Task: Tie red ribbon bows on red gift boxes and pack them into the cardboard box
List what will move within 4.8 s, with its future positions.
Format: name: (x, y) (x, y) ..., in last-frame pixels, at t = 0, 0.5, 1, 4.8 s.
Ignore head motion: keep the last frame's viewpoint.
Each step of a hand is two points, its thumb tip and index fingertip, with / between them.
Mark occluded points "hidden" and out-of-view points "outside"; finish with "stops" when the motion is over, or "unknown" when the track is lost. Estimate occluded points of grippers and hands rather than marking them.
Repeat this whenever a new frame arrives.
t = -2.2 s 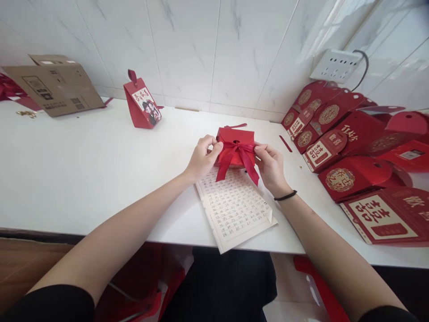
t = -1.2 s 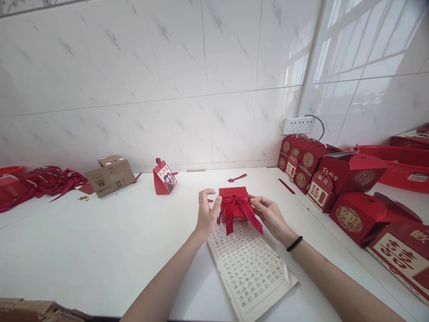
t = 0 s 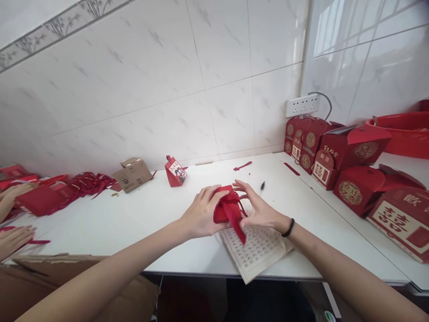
red gift box with ribbon bow: (227, 206) (226, 212) (226, 214) (205, 180)
pen with black cap: (262, 188) (262, 188) (262, 188) (305, 236)
left hand: (230, 226)/(230, 192) (209, 210)/(207, 215) (224, 233)/(222, 237) (128, 238)/(136, 222)
right hand: (237, 226)/(233, 183) (232, 231)/(231, 186) (232, 233)/(231, 190) (276, 217)/(275, 224)

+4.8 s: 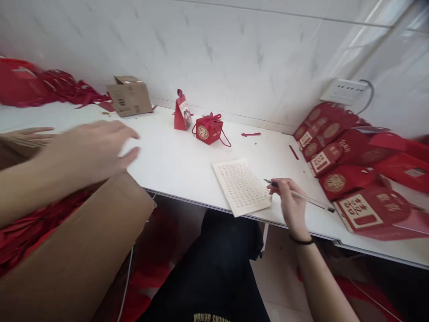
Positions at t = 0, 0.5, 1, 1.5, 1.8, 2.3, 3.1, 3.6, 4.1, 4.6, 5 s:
red gift box with ribbon bow: (209, 130) (209, 130) (209, 130) (209, 130) (209, 130) (209, 130) (209, 130) (209, 130) (209, 130) (214, 128) (221, 126)
pen with black cap: (299, 196) (302, 218) (282, 227) (290, 237) (296, 236) (264, 200) (259, 200) (263, 199) (273, 177) (265, 174) (265, 174)
left hand: (139, 151)/(144, 142) (228, 199)/(231, 187) (223, 202)/(228, 188) (232, 209)/(242, 202) (221, 205)/(236, 198) (225, 203)/(235, 198) (224, 204)/(235, 198) (224, 205)/(236, 198) (219, 166)/(223, 160) (215, 134)/(204, 116) (225, 129)/(213, 109)
right hand: (279, 179)/(272, 184) (277, 193)/(273, 196) (269, 202)/(263, 197) (274, 207)/(266, 205) (279, 204)/(273, 198) (239, 192)/(244, 209) (236, 196)/(244, 208) (241, 193)/(247, 208) (260, 166)/(257, 167) (268, 169)/(263, 158) (264, 160)/(260, 157)

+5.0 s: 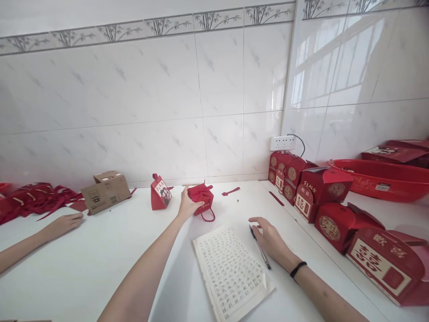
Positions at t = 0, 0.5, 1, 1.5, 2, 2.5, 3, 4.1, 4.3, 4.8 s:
red gift box with ribbon bow: (200, 199) (225, 214) (225, 215) (225, 211) (222, 210) (223, 210) (226, 200) (227, 248) (229, 246) (233, 245)
left hand: (204, 201)/(189, 185) (224, 229)/(216, 199) (222, 217)/(212, 201) (208, 208)/(205, 215) (173, 201)/(174, 204) (205, 212)/(203, 207) (213, 210)/(216, 202) (217, 225)/(207, 228) (219, 220)/(209, 224) (216, 233)/(213, 233)
right hand: (253, 225)/(248, 222) (238, 203)/(236, 208) (236, 206)/(238, 211) (244, 201)/(245, 206) (274, 192)/(276, 198) (243, 207)/(243, 206) (244, 207)/(240, 202) (236, 222)/(245, 229) (239, 216)/(249, 224) (245, 230)/(256, 237)

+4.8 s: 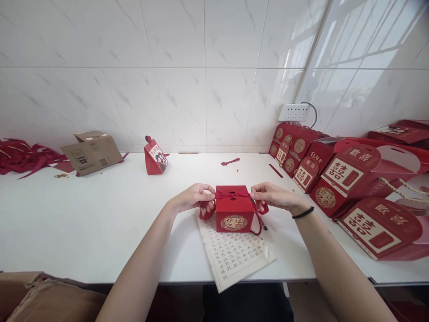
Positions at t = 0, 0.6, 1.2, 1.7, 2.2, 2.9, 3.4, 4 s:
left hand: (218, 198)/(214, 199) (216, 198)/(208, 203) (224, 186)/(217, 194) (218, 188)/(218, 193) (233, 180)/(236, 190) (233, 182)/(231, 181) (228, 191)/(232, 195) (230, 185)/(231, 196)
right hand: (249, 196)/(257, 203) (252, 196)/(260, 203) (234, 186)/(233, 195) (232, 188)/(232, 185) (232, 189)/(231, 191) (232, 191)/(236, 183) (234, 189)/(237, 189) (236, 187)/(235, 188)

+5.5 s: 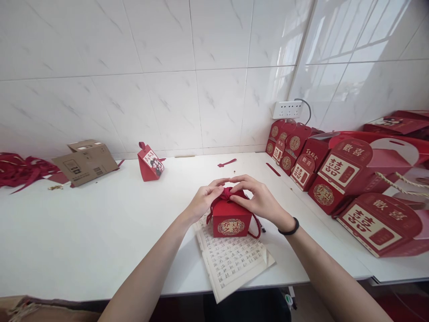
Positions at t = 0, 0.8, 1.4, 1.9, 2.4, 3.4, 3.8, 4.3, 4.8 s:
left hand: (225, 187)/(232, 197) (225, 192)/(225, 189) (231, 196)/(230, 196) (220, 194)/(212, 201) (222, 197)/(212, 204) (217, 198)/(206, 202) (215, 195)/(208, 199) (215, 199)/(207, 201) (213, 202)/(205, 203)
right hand: (233, 195)/(230, 197) (238, 192)/(235, 196) (242, 190)/(238, 195) (240, 186)/(254, 200) (230, 195)/(244, 206) (234, 199)/(244, 205) (233, 199)/(243, 205) (235, 197)/(243, 201) (239, 197)/(250, 203)

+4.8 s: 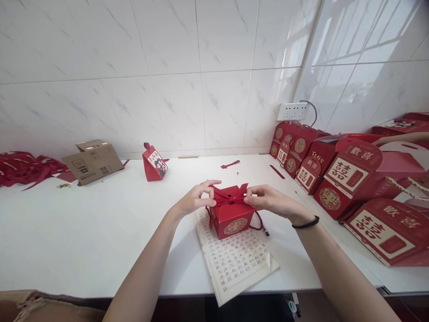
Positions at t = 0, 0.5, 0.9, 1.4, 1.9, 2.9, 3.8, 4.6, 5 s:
red gift box with ribbon bow: (231, 213) (232, 212) (232, 213) (239, 221) stops
left hand: (216, 204)/(208, 204) (220, 196)/(214, 201) (231, 197)/(229, 196) (238, 210)/(241, 199) (238, 207)/(241, 195) (235, 202)/(238, 195) (226, 208)/(214, 218) (221, 214)/(211, 224) (214, 191)/(209, 203)
right hand: (242, 199)/(253, 205) (242, 190)/(244, 198) (240, 184)/(241, 186) (244, 179)/(237, 185) (245, 177)/(247, 189) (245, 203)/(259, 211) (249, 204)/(262, 213) (253, 208)/(267, 212) (251, 190)/(258, 200)

